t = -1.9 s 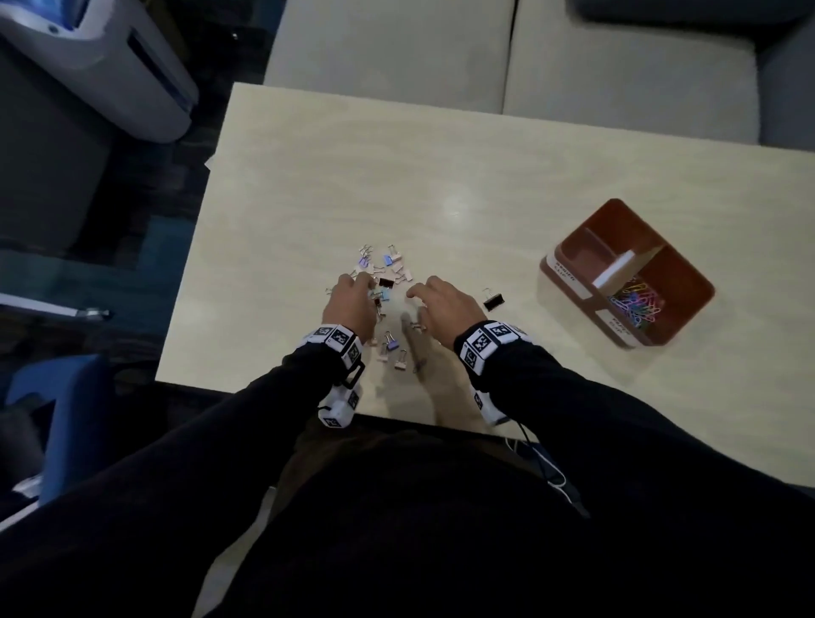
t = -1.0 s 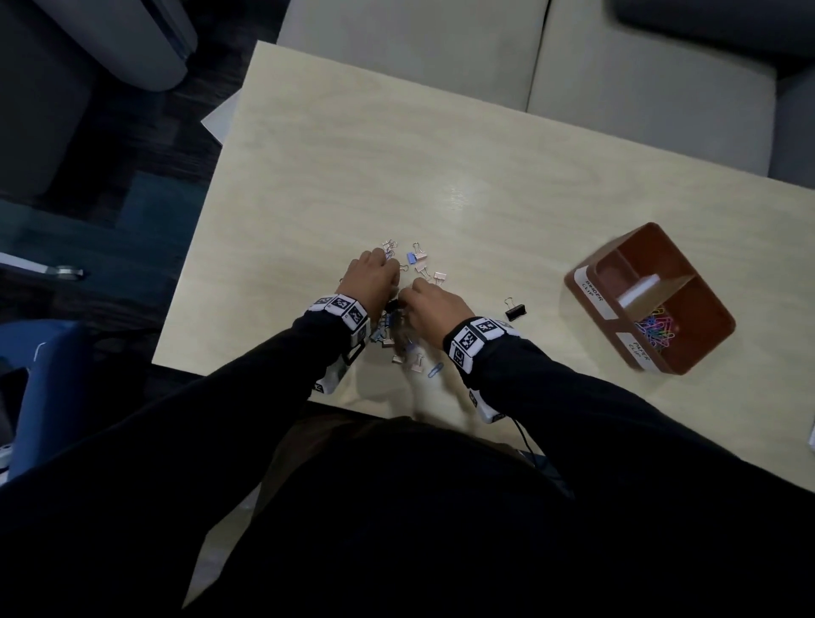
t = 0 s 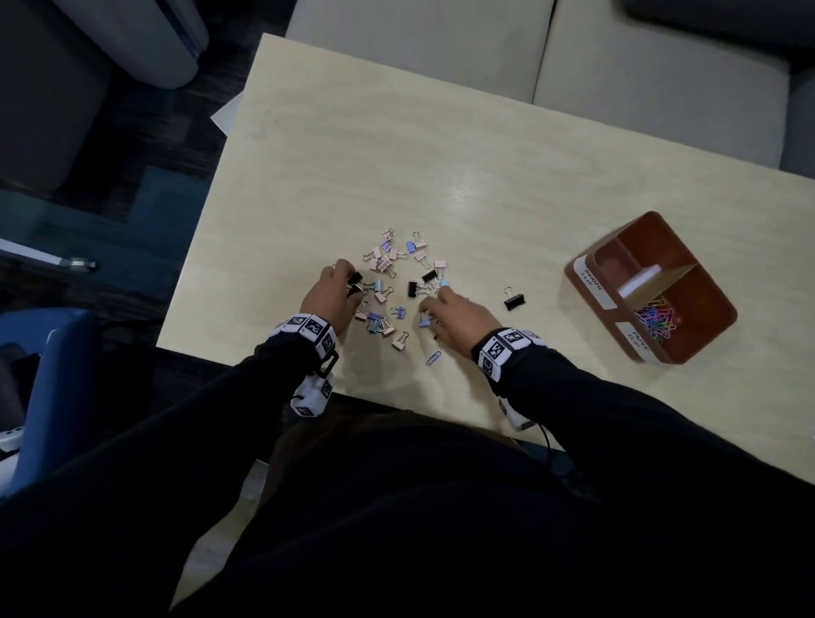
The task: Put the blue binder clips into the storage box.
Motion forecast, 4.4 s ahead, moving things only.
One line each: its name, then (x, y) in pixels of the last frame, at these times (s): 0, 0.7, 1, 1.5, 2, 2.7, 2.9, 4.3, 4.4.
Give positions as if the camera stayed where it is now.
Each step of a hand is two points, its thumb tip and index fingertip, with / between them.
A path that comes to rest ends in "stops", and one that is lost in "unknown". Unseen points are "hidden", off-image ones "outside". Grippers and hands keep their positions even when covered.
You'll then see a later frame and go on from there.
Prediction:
black binder clip: (514, 301) (514, 301) (514, 301) (514, 301) hidden hidden hidden (499, 307) (499, 306)
left hand: (360, 293)/(349, 278) (413, 325)/(405, 322) (438, 353)/(433, 340) (435, 336)/(428, 333) (490, 297)/(499, 301) (680, 307)/(697, 314) (676, 308)/(694, 304) (432, 287)/(435, 274) (431, 286)/(432, 274)
right hand: (429, 322)/(425, 308) (457, 336)/(467, 326) (470, 339)/(475, 328) (463, 334)/(458, 326) (517, 313)/(507, 305) (713, 346)/(700, 332) (707, 341)/(697, 327) (503, 311)/(508, 297) (500, 309)/(508, 298)

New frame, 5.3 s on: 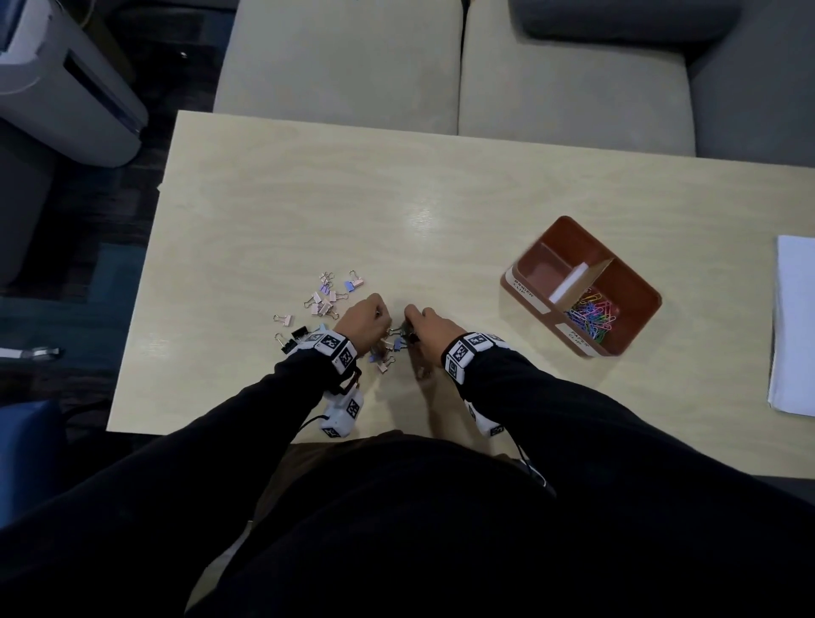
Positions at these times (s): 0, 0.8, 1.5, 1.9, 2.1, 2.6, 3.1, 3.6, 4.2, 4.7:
blue binder clip: hidden hidden hidden hidden hidden (397, 343) (398, 348) (372, 364) stops
left hand: (384, 319)/(385, 320) (439, 307)/(434, 296) (544, 261)/(547, 247) (521, 261)/(530, 251) (471, 281)/(481, 269) (388, 343)/(394, 326) (390, 344)/(390, 339) (355, 334)/(351, 336) (371, 366)/(364, 341) (367, 355)/(366, 339)
right hand: (426, 344)/(413, 320) (465, 302)/(469, 295) (562, 268)/(564, 268) (558, 260)/(550, 258) (529, 267)/(523, 261) (422, 365)/(422, 349) (420, 371)/(421, 359) (409, 356)/(413, 366) (389, 367)/(382, 338) (398, 351)/(398, 341)

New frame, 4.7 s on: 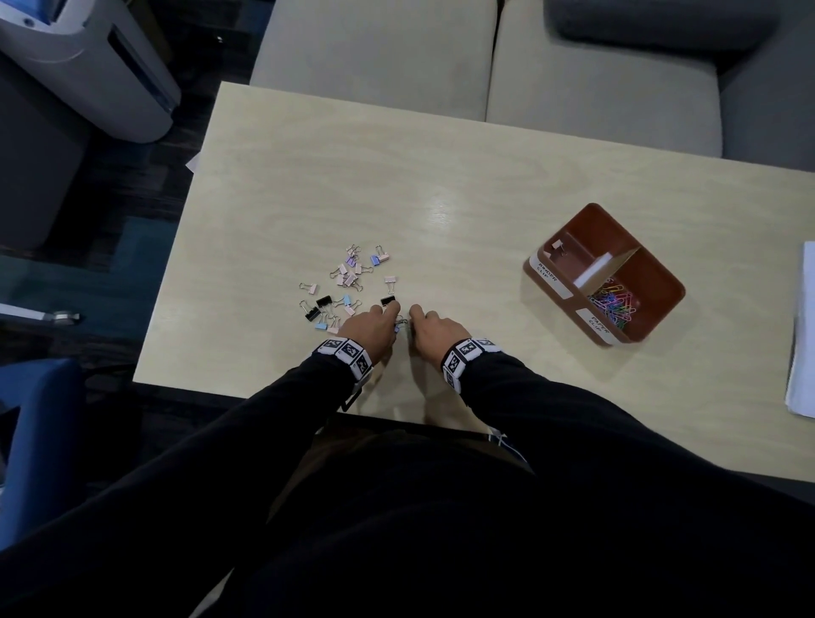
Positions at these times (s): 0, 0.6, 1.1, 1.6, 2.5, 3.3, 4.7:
blue binder clip: (393, 335) (393, 335) (403, 333) (448, 287) hidden hidden hidden
left hand: (388, 327)/(388, 312) (377, 325)/(379, 320) (401, 338)/(391, 323) (449, 293)/(442, 280) (571, 253)/(573, 245) (448, 257)/(457, 245) (345, 261)/(349, 249)
right hand: (419, 326)/(419, 317) (415, 332)/(414, 323) (423, 331)/(424, 324) (481, 283)/(479, 281) (581, 260)/(575, 254) (508, 252)/(500, 240) (398, 298)/(409, 286)

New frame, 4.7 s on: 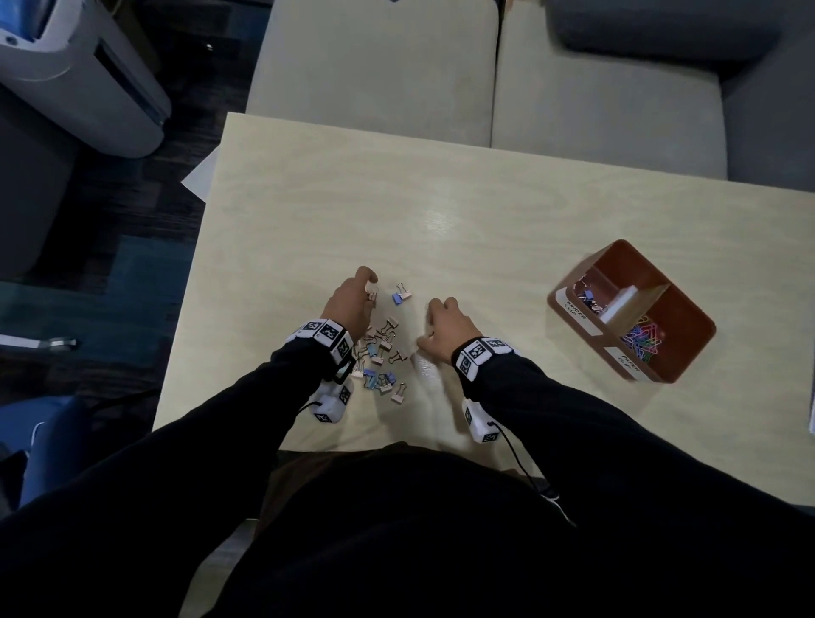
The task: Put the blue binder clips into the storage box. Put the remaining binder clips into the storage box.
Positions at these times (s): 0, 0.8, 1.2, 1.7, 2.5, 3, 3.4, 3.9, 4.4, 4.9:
blue binder clip: (397, 298) (397, 298) (397, 298) (397, 298) (397, 298) (397, 298) hidden hidden hidden (433, 328)
pink binder clip: (405, 294) (403, 291) (413, 296) (495, 276) hidden hidden hidden hidden hidden hidden
left hand: (367, 302)/(371, 290) (397, 311)/(382, 307) (391, 318)/(380, 310) (474, 301)/(460, 295) (597, 292)/(589, 275) (563, 288)/(571, 275) (442, 310)/(446, 296) (377, 343)/(378, 326) (372, 341)/(373, 328) (375, 329)/(367, 325)
right hand: (423, 339)/(432, 325) (399, 293)/(415, 286) (408, 299)/(424, 297) (495, 281)/(501, 285) (609, 287)/(620, 304) (601, 283)/(597, 278) (505, 301)/(497, 290) (423, 321)/(404, 307) (426, 329)/(420, 313) (425, 340)/(422, 333)

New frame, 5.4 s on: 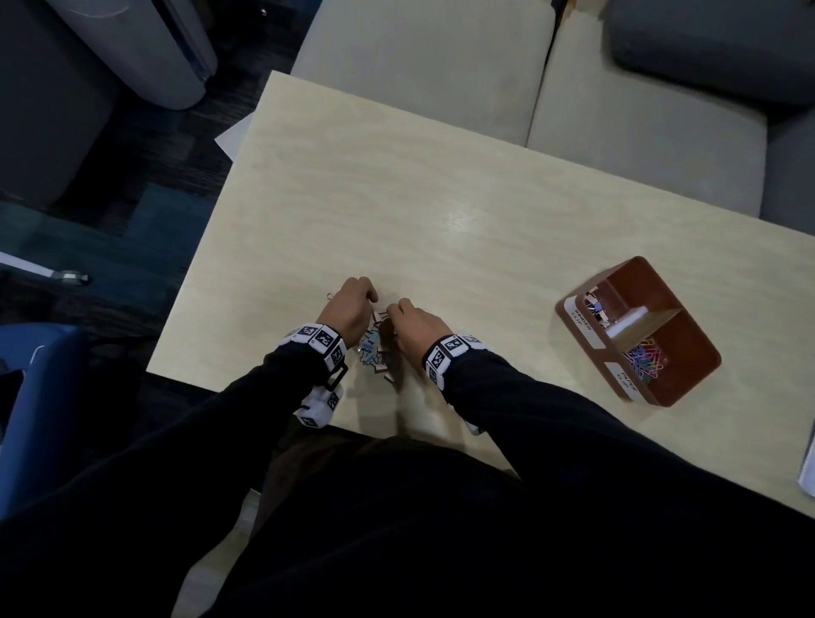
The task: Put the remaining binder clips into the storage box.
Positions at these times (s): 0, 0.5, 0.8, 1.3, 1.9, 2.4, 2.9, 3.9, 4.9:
left hand: (363, 302)/(372, 301) (380, 317)/(374, 310) (369, 312)/(379, 304) (385, 305)/(388, 302) (529, 282)/(540, 278) (605, 294)/(607, 295) (565, 275)/(579, 279) (338, 336)/(341, 309) (340, 327)/(338, 317)
right hand: (403, 330)/(396, 314) (417, 322)/(411, 316) (422, 336)/(420, 328) (424, 335)/(426, 328) (574, 291)/(568, 285) (633, 308)/(620, 311) (616, 288)/(605, 285) (391, 374)/(384, 335) (403, 337)/(397, 333)

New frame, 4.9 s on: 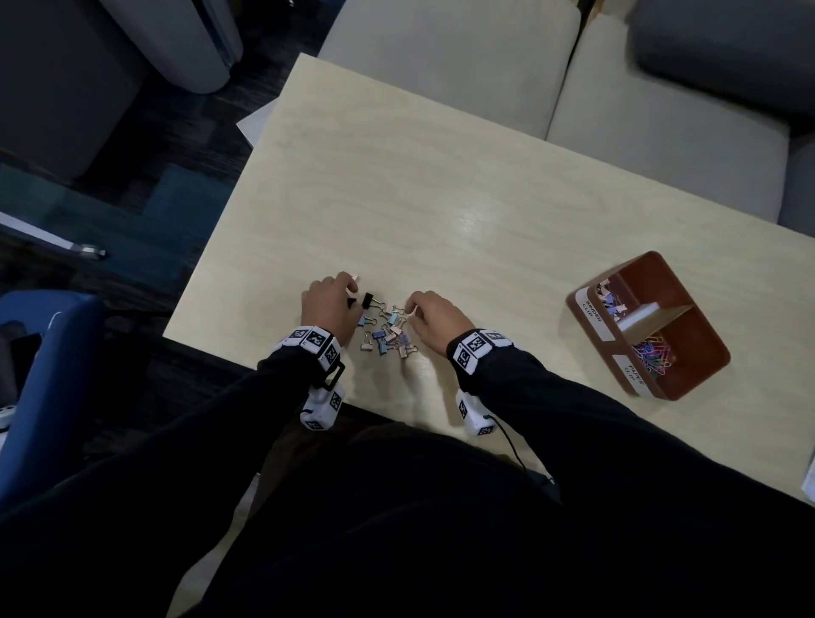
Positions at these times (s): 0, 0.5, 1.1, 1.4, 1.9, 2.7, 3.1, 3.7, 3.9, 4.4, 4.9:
left hand: (352, 304)/(351, 295) (367, 330)/(360, 314) (357, 320)/(355, 318) (368, 344)/(363, 330) (378, 342)/(370, 321) (593, 292)/(588, 267) (639, 284)/(633, 272) (632, 294)/(650, 280) (626, 279)/(637, 273) (480, 275)/(493, 265) (357, 294)/(365, 273)
right hand: (414, 318)/(409, 314) (413, 325)/(410, 328) (412, 313)/(412, 326) (402, 356)/(410, 335) (413, 344)/(420, 339) (606, 291)/(602, 292) (649, 294)/(645, 298) (654, 308)/(646, 302) (647, 293)/(644, 290) (543, 283)/(537, 278) (434, 317)/(422, 300)

